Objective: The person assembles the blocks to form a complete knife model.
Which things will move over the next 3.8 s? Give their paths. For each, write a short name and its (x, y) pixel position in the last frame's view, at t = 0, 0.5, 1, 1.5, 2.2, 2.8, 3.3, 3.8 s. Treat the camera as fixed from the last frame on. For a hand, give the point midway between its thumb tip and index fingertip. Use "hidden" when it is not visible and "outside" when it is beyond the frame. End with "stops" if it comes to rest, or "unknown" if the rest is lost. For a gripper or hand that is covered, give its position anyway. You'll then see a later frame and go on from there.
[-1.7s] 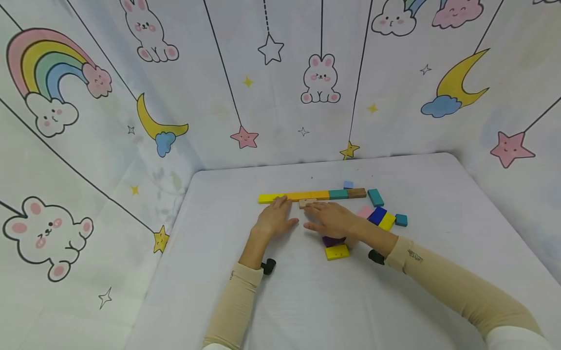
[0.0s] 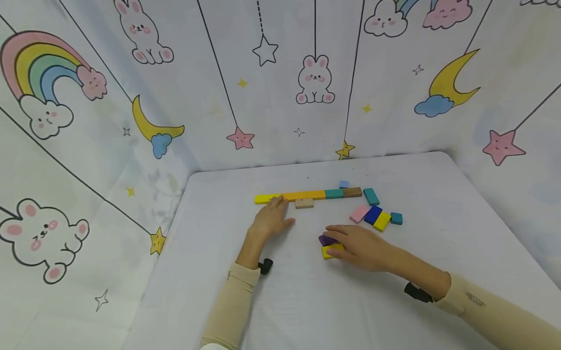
purple block: (327, 239) (329, 237) (329, 235) (330, 227) (327, 214) (324, 206) (323, 204) (322, 202)

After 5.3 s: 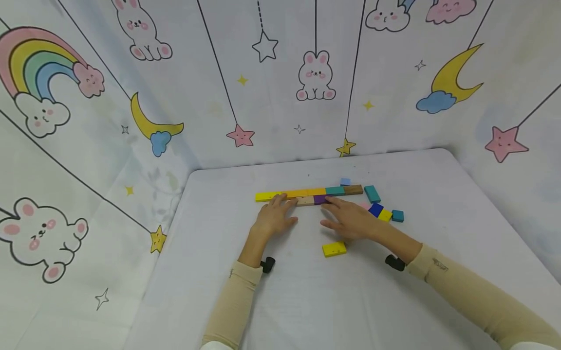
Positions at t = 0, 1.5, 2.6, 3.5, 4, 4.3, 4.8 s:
plain natural wood block: hidden (350, 235) (342, 225) (342, 212) (344, 209) (344, 207) (344, 203)
right hand: (324, 216) (354, 251) (346, 241) (342, 229) (343, 224) (342, 221) (341, 216)

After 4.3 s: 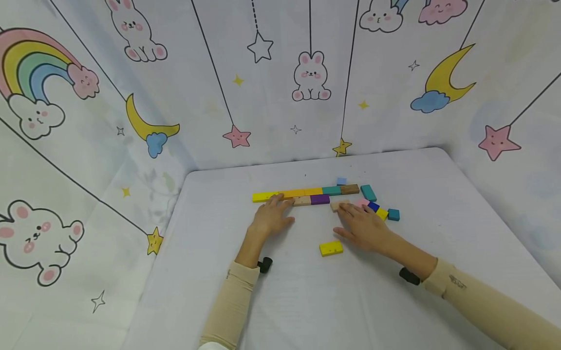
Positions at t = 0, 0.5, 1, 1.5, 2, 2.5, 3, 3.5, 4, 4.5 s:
right hand: (339, 220) (338, 216) (336, 213) (334, 211) (333, 211) (336, 212) (351, 217) (362, 224) (376, 229) (388, 229)

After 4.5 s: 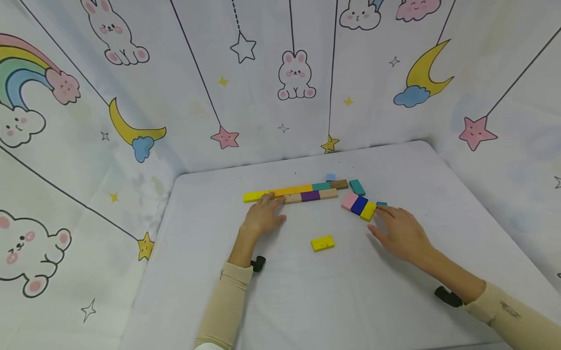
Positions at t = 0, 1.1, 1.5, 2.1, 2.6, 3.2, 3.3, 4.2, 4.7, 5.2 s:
small teal square block: (381, 206) (385, 215) (380, 224) (365, 232) (350, 228) (336, 219) (334, 218) (331, 207) (339, 205) (343, 202)
right hand: (376, 222) (383, 232) (379, 242) (366, 250) (352, 247) (336, 235) (334, 234) (331, 222) (337, 219) (341, 215)

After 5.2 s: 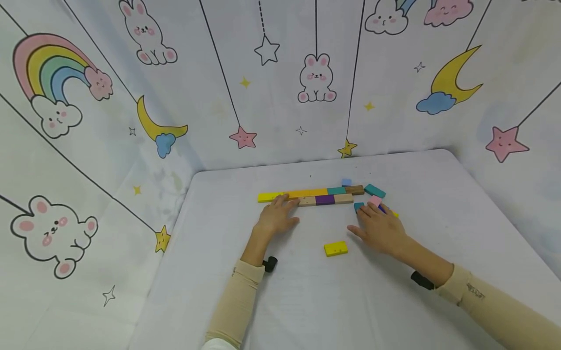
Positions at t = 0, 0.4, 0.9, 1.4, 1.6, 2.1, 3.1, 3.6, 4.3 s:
pink block: (374, 201) (374, 201) (374, 201) hidden hidden hidden (377, 208) (370, 211) (360, 215)

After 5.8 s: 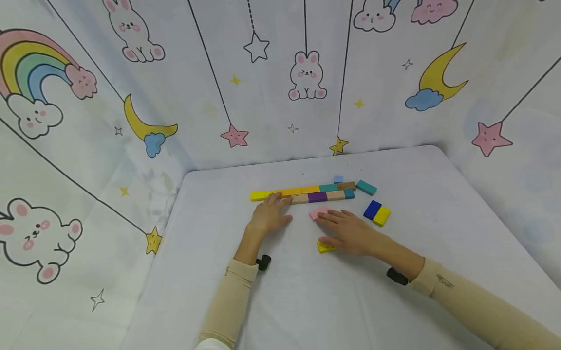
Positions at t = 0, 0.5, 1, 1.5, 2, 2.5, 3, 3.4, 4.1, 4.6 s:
pink block: (318, 213) (314, 212) (310, 211) (305, 210) (301, 208) stops
right hand: (320, 231) (314, 230) (308, 227) (301, 225) (297, 224) (294, 223) (294, 224) (295, 225) (312, 236) (323, 250)

